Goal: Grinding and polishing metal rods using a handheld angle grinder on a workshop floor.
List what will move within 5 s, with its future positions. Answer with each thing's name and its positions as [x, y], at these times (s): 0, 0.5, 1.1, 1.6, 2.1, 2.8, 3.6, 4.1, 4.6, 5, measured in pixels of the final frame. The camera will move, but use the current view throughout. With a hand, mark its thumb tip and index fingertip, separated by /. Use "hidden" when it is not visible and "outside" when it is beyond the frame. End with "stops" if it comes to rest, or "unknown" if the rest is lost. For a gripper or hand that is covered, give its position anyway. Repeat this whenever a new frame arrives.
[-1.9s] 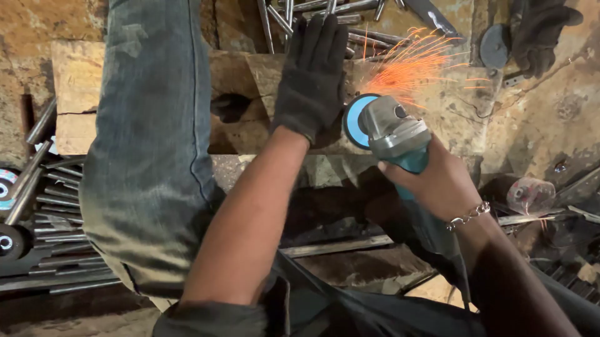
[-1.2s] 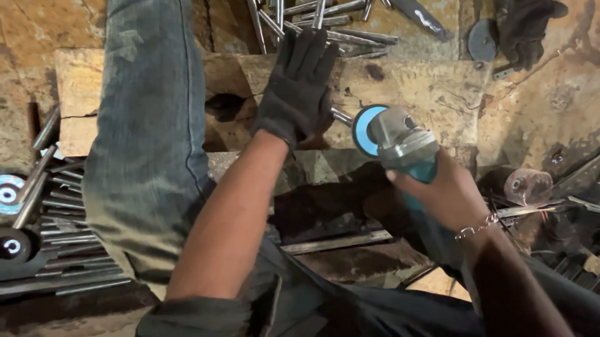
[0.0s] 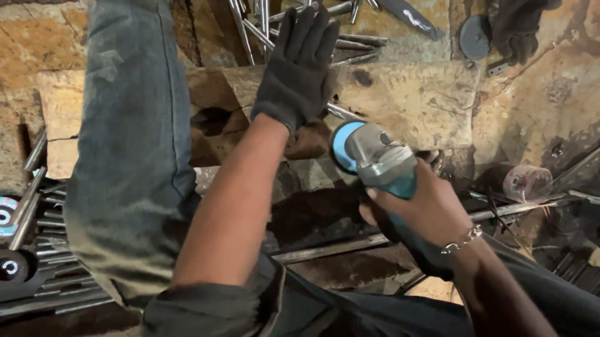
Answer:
teal angle grinder with blue disc: [394, 180] [402, 170] [397, 165] [405, 182] [398, 175] [396, 176] [387, 164] [386, 167] [399, 181] [395, 156]
pair of shiny steel rods: [335, 110] [325, 126] [335, 103] [332, 110] [323, 125] [336, 108] [317, 121] [334, 103] [337, 110] [323, 119]
left hand: [330, 75]/[331, 21] [311, 105]/[319, 56] [331, 67]/[339, 9] [322, 80]/[335, 26] [310, 102]/[321, 54] [334, 66]/[352, 4] [309, 101]/[315, 56] [333, 74]/[340, 26] [331, 82]/[340, 34] [316, 111]/[327, 62]
right hand: [373, 194]/[405, 166] [383, 182]/[409, 164] [375, 178]/[407, 151] [385, 195]/[406, 168] [380, 185]/[396, 168] [375, 187]/[402, 164] [366, 176]/[388, 155] [364, 178]/[393, 150] [377, 193]/[405, 169] [374, 165]/[392, 145]

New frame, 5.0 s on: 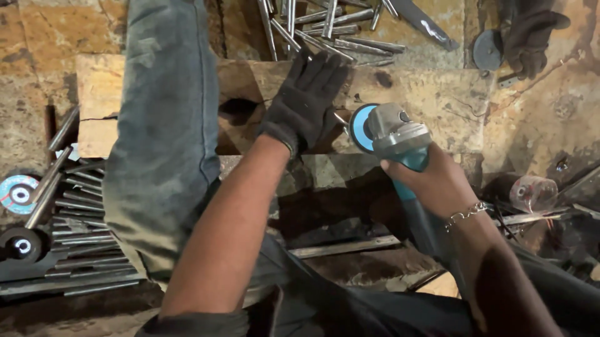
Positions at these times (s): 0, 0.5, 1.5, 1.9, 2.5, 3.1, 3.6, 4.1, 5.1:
teal angle grinder with blue disc: [408, 157] [404, 159] [425, 169] [417, 172] [417, 163] [426, 159] [414, 155] [416, 153] [412, 174]
pair of shiny steel rods: [338, 119] [350, 105] [343, 120] [347, 119] [359, 97] [347, 117] [355, 103] [360, 91] [344, 122]
left hand: [331, 111]/[346, 65] [343, 84]/[358, 40] [332, 103]/[356, 66] [341, 101]/[359, 64] [370, 53]/[382, 10] [337, 107]/[356, 65] [352, 78]/[371, 36] [369, 58]/[389, 10] [339, 95]/[344, 51]
right hand: [387, 165]/[405, 147] [383, 168]/[402, 149] [406, 174]/[424, 161] [399, 178]/[412, 161] [396, 172]/[425, 154] [406, 166]/[418, 154] [395, 164]/[410, 150] [395, 162]/[419, 143] [393, 183]/[408, 167]

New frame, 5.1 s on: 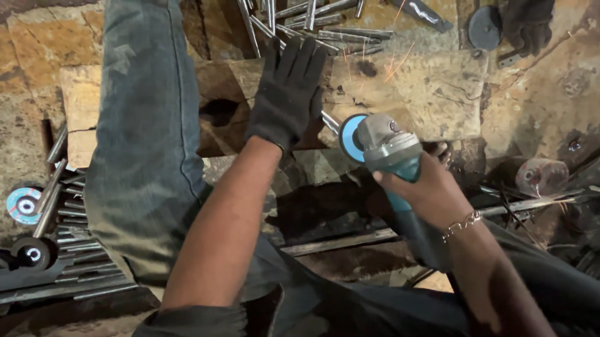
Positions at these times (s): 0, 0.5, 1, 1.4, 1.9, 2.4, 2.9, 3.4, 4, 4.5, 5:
teal angle grinder with blue disc: [398, 166] [401, 155] [404, 173] [405, 157] [394, 154] [401, 142] [422, 171] [402, 161] [402, 148] [425, 183] [477, 231]
pair of shiny steel rods: [327, 119] [340, 99] [348, 98] [328, 117] [333, 101] [343, 84] [343, 99] [330, 111] [342, 87] [351, 89] [338, 110]
left hand: [320, 92]/[320, 47] [341, 51]/[344, 0] [359, 43]/outside [317, 93]/[324, 47] [334, 67]/[336, 27] [351, 31]/[347, 9] [342, 63]/[344, 35] [317, 90]/[329, 46] [347, 43]/outside [355, 39]/[354, 5] [334, 121]/[328, 114]
right hand: [378, 177]/[397, 159] [380, 166]/[402, 144] [384, 187]/[408, 163] [385, 167]/[404, 154] [373, 164]/[397, 148] [376, 151]/[410, 131] [399, 181]/[424, 159] [381, 171]/[398, 154] [378, 158]/[413, 141] [400, 190]/[423, 171] [519, 234]/[453, 204]

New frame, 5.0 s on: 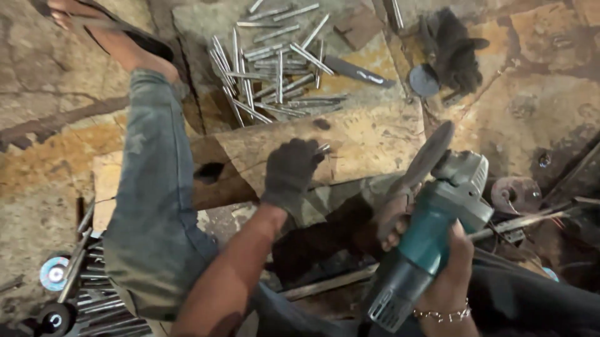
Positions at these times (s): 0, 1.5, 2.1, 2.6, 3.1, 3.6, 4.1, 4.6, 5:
teal angle grinder with blue disc: [433, 229] [428, 233] [425, 231] [419, 234] [413, 234] [413, 234] [407, 232] stops
pair of shiny steel rods: [322, 150] [308, 132] [306, 139] [312, 141] [307, 151] [313, 147] [308, 143] [292, 133] [306, 140]
left hand: [319, 159]/[315, 154] [307, 158]/[326, 140] [303, 170]/[325, 145] [307, 179]/[325, 147] [316, 178]/[323, 155] [322, 181]/[319, 153] [299, 164]/[320, 148] [294, 154]/[303, 125] [307, 172]/[309, 141]
right hand: [463, 225]/[413, 210] [461, 246]/[406, 218] [451, 242]/[402, 219] [442, 238]/[400, 213] [439, 242]/[394, 213] [437, 243]/[392, 214] [433, 239]/[390, 215] [426, 242]/[385, 219] [426, 243]/[383, 216]

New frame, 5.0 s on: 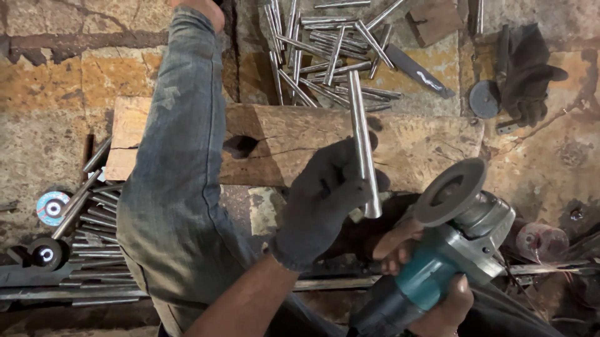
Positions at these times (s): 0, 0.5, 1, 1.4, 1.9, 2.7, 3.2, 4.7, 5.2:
teal angle grinder with blue disc: [437, 261] [439, 264] [438, 264] [436, 264] [438, 265] [432, 210] [408, 191] [404, 208] [405, 214]
pair of shiny steel rods: [364, 144] [376, 157] [375, 160] [376, 160] [379, 158] [355, 154] [346, 145] [353, 144] [363, 141]
left hand: [360, 184]/[363, 144] [376, 211]/[363, 170] [371, 215]/[368, 175] [375, 215]/[371, 164] [385, 211]/[370, 171] [341, 145]/[351, 126] [340, 132]/[334, 100] [350, 120]/[357, 85] [376, 96]/[385, 64]
right hand: [466, 282]/[414, 235] [466, 281]/[419, 236] [467, 280]/[417, 237] [463, 276]/[420, 231] [465, 279]/[421, 234] [419, 208]/[424, 201] [387, 190]/[405, 180] [385, 210]/[404, 203] [385, 220]/[407, 210]

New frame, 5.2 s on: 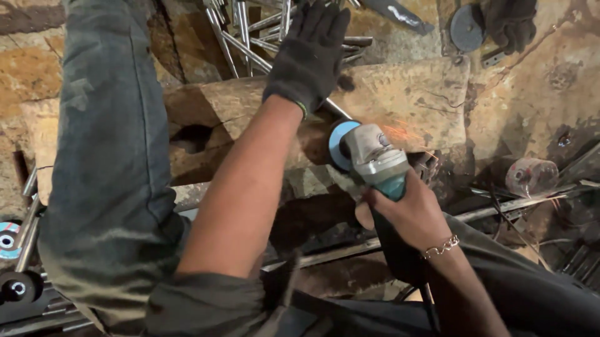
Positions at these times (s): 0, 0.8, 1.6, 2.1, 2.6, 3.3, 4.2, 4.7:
teal angle grinder with blue disc: [387, 182] [379, 150] [388, 172] [405, 174] [408, 181] [379, 176] [390, 184] [389, 157]
pair of shiny steel rods: [332, 106] [308, 107] [346, 89] [326, 123] [323, 139] [328, 118] [352, 103] [319, 117]
left hand: [339, 51]/[344, 9] [300, 89]/[289, 49] [350, 34]/[337, 39] [318, 117]/[322, 64] [310, 139]/[319, 120] [331, 97]/[334, 59] [372, 49]/[385, 12] [312, 95]/[307, 57]
right hand: [367, 192]/[389, 176] [360, 156]/[376, 143] [364, 184]/[394, 161] [383, 178]/[403, 163] [384, 185]/[405, 169] [361, 182]/[380, 169] [375, 199]/[401, 179] [369, 160]/[383, 149]

